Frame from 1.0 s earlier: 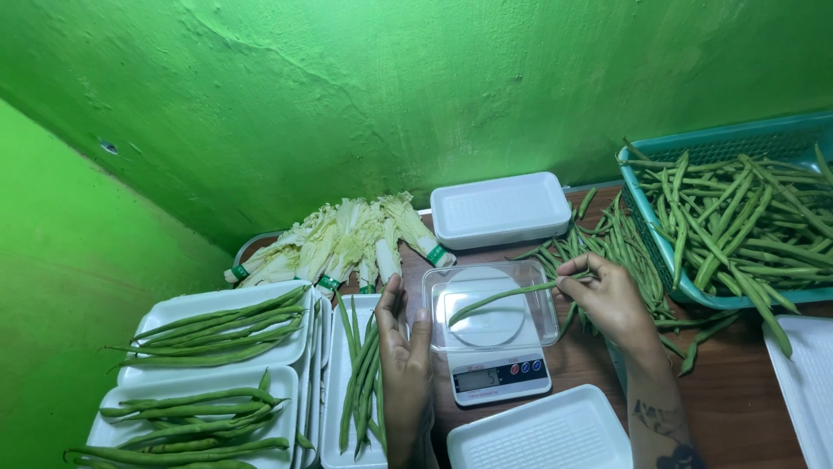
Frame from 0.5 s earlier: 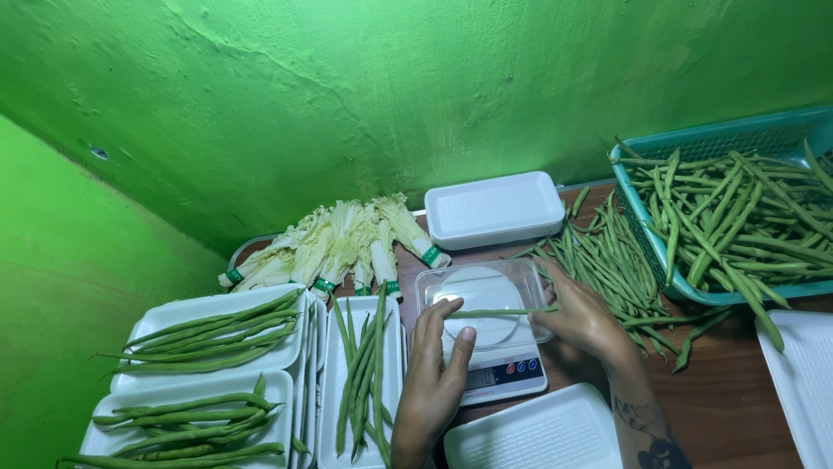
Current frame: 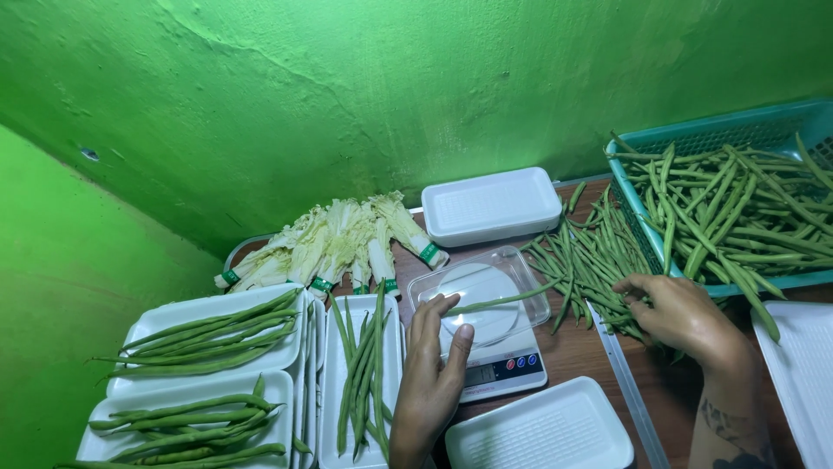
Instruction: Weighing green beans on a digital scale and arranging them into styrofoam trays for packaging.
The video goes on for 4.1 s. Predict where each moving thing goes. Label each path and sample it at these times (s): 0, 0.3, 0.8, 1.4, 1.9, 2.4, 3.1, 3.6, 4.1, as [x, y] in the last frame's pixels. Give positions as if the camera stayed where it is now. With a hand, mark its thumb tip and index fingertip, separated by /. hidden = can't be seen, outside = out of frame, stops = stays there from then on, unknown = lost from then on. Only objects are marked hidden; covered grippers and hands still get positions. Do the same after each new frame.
long curved green bean: [689, 312] [699, 311] [546, 357] [587, 298] [494, 313] [494, 303] stops
short green bean: [696, 328] [696, 328] [696, 328] [696, 328] [696, 328] [696, 328] [701, 339] [541, 333] [521, 353]
left hand: [466, 327]/[460, 298] [460, 328]/[457, 298] [520, 344]/[536, 322] [496, 343]/[499, 320] [471, 322]/[453, 297] [410, 338]/[416, 302] [433, 322]/[433, 291] [546, 352]/[556, 339] [518, 331]/[532, 330]
right hand: [635, 307]/[616, 293] [637, 321]/[632, 308] [580, 309]/[569, 305] [671, 268]/[677, 265] [532, 330]/[525, 325] [573, 294]/[560, 273] [689, 340]/[685, 331] [564, 317]/[546, 302] [530, 301]/[524, 293]

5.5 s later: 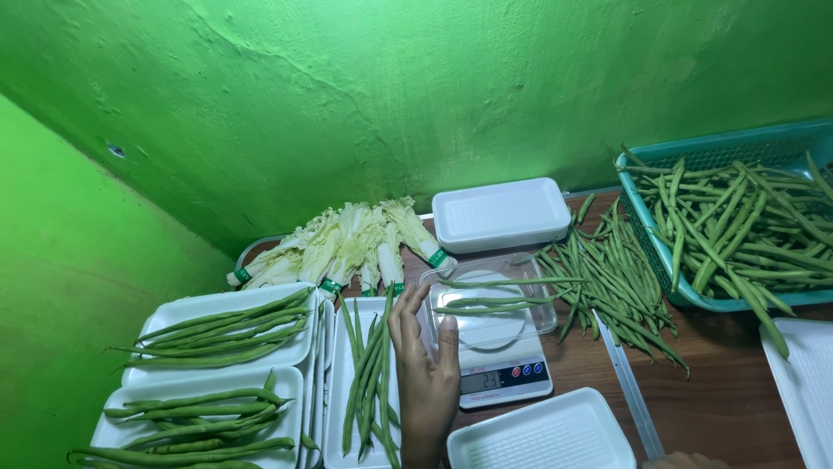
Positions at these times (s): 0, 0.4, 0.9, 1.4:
thick pale green bean: [746, 290] [746, 290] [746, 289] [718, 271]
right hand: outside/[652, 468] outside [691, 257]/[732, 216] [722, 229]/[764, 191]

